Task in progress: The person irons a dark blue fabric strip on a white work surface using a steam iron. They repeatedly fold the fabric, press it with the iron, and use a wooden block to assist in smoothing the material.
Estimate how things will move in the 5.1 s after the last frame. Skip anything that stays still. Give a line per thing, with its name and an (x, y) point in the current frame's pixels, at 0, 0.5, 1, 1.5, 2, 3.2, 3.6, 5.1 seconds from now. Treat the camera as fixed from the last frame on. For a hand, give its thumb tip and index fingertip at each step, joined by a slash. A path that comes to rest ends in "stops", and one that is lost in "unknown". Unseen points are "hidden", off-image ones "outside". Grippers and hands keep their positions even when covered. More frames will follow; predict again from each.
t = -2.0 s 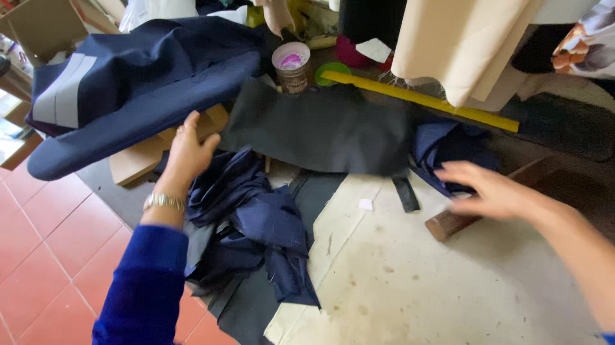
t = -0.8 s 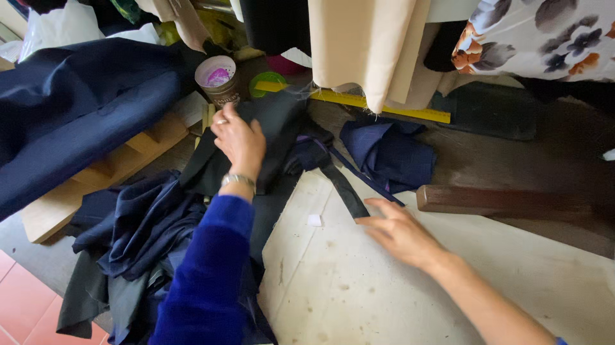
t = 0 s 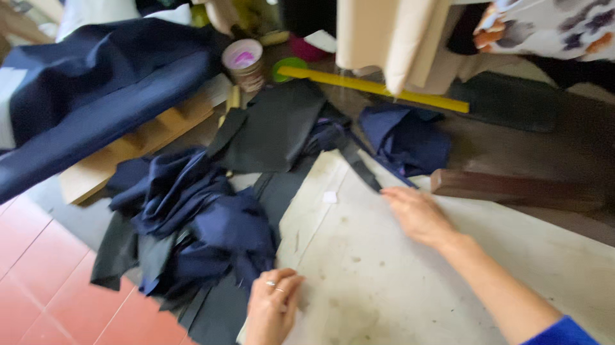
long navy fabric scrap: hidden hidden (243, 195) (243, 195) (243, 195) (447, 281) (486, 339) (411, 121)
large navy checked fabric piece: (229, 228) (225, 245) (299, 306) (304, 314) (304, 314) (304, 314) (304, 314) (400, 303)
left hand: (296, 288)/(300, 281) (210, 236)/(215, 229) outside (222, 274)/(229, 266) (244, 215)/(220, 210) (364, 277)/(379, 242) (427, 321)/(438, 299) outside
right hand: (393, 208)/(384, 200) (452, 280)/(436, 272) outside/(417, 333) outside outside outside outside/(554, 327) (610, 275)/(606, 273)

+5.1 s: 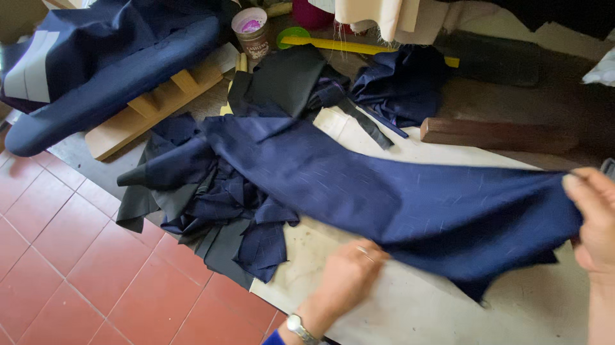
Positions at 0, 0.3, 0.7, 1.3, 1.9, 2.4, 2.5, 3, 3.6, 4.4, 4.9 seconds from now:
large navy checked fabric piece: (384, 196) (353, 192) (294, 195) (288, 192) (265, 187) (254, 183) stops
navy fabric strip: hidden hidden hidden (467, 247) (478, 252) (464, 252) (454, 247) (478, 221) (428, 229) (433, 225) (432, 225)
left hand: (372, 263)/(383, 255) (260, 231)/(244, 221) (179, 181)/(181, 177) (370, 235)/(367, 203) (291, 196)/(291, 163) (432, 223)/(426, 219) (430, 219)/(424, 215) (471, 252)/(460, 248) (384, 217)/(383, 207) (379, 211)/(372, 204) (382, 220)/(371, 211)
right hand: (565, 182)/(563, 182) (468, 211)/(465, 210) (324, 222)/(311, 192) (495, 252)/(489, 241) (489, 261)/(484, 264) (486, 277)/(488, 275) (481, 283)/(483, 273) (492, 225)/(494, 220) (482, 247)/(483, 249) outside outside

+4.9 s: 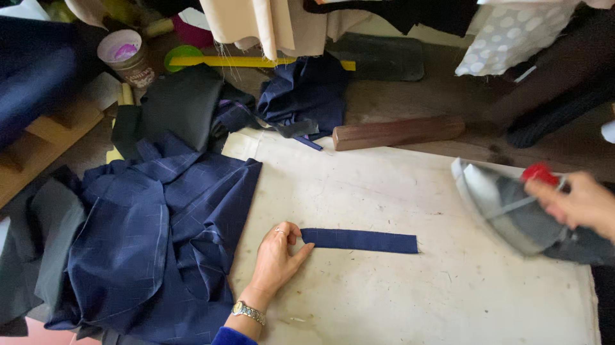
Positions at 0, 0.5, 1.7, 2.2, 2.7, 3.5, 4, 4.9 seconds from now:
dark grey interfacing strip: (296, 128) (296, 128) (296, 128) hidden hidden (359, 286) (368, 278) (356, 236)
steam iron with red knob: (533, 213) (471, 254) (400, 262) (537, 250) (515, 215) stops
left hand: (311, 246)/(299, 239) (307, 245)/(298, 239) (293, 243)/(283, 234) (288, 192)/(287, 185) (290, 133)/(286, 131) (347, 287)/(361, 280) (313, 291)/(307, 295) (303, 234)/(301, 237)
right hand: (526, 182)/(545, 209) (442, 259)/(475, 262) (365, 263)/(398, 260) (518, 212)/(559, 243) (535, 158)/(538, 182) (411, 285)/(404, 284) (425, 277)/(433, 293) (416, 244)/(416, 246)

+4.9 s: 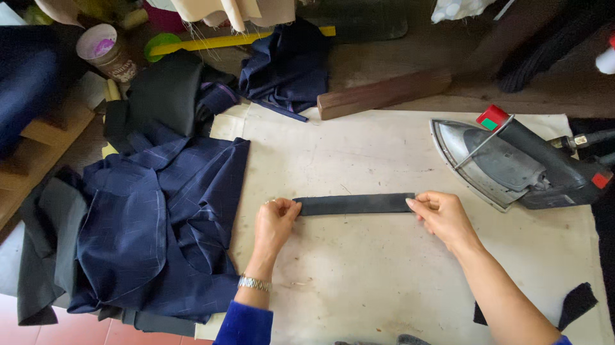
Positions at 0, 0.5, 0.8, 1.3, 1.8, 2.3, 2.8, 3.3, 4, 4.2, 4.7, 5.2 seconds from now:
right hand: (411, 203)/(412, 206) (407, 208)/(411, 206) (407, 206)/(410, 206) (407, 204)/(410, 204) (409, 206)/(410, 207) (407, 207)/(409, 209) (406, 207)/(408, 209) (407, 207)/(409, 209) (407, 208)/(411, 208) (409, 205)/(414, 205) (384, 217)/(373, 200) (371, 225)/(355, 208)

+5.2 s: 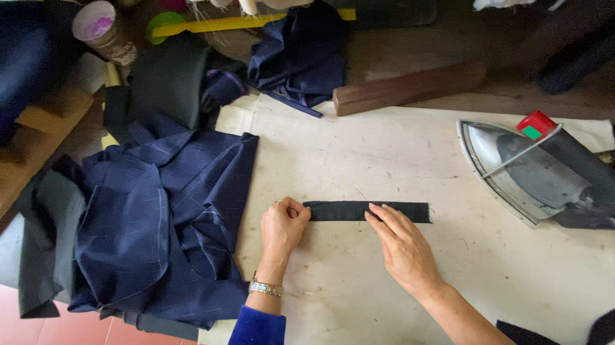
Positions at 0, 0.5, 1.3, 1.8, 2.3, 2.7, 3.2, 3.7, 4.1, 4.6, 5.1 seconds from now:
dark grey interfacing strip: (366, 211) (366, 211) (366, 210) (365, 210) (365, 209) (363, 209) (363, 210) (326, 212) stops
steam iron with red knob: (543, 174) (543, 174) (543, 174) (543, 174) (543, 174) (543, 174) (543, 174) (546, 172) (488, 197) (419, 218) (424, 218)
left hand: (304, 214)/(303, 217) (305, 212)/(303, 216) (305, 208)/(300, 206) (321, 231)/(326, 214) (328, 240)/(333, 218) (327, 239)/(333, 218) (327, 240)/(332, 218) (327, 241)/(332, 219) (326, 244)/(330, 219) stops
right hand: (384, 233)/(368, 214) (386, 234)/(367, 214) (386, 234)/(367, 214) (386, 233)/(367, 214) (401, 233)/(390, 212) (432, 235)/(421, 214) (444, 230)/(432, 210) (539, 145)/(539, 156) (471, 182)/(501, 190) (404, 226)/(421, 216) (400, 228)/(431, 215)

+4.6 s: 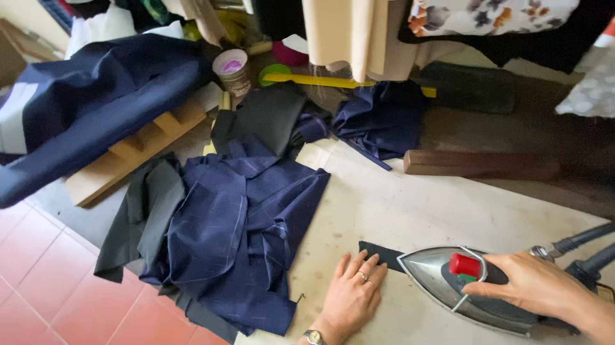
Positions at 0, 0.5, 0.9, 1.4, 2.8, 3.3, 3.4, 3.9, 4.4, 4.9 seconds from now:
steam iron with red knob: (480, 286) (487, 286) (485, 285) (478, 281) (427, 270) (486, 289) (494, 293) (493, 290) (468, 280) (413, 259)
left hand: (379, 289)/(386, 265) (377, 286)/(384, 261) (376, 282)/(382, 259) (374, 277)/(376, 255) (337, 273)/(340, 275) (339, 272)/(340, 273) (341, 273)/(341, 273) (343, 271)/(343, 270) (344, 269)/(344, 270) (334, 266)/(335, 271)
right hand: (464, 288)/(482, 284) (460, 289)/(493, 285) (460, 288)/(482, 274) (451, 283)/(478, 276) (435, 272)/(436, 266) (493, 292)/(499, 291) (500, 297)/(508, 294) (499, 295)/(503, 290) (473, 282)/(478, 277) (413, 258)/(417, 252)

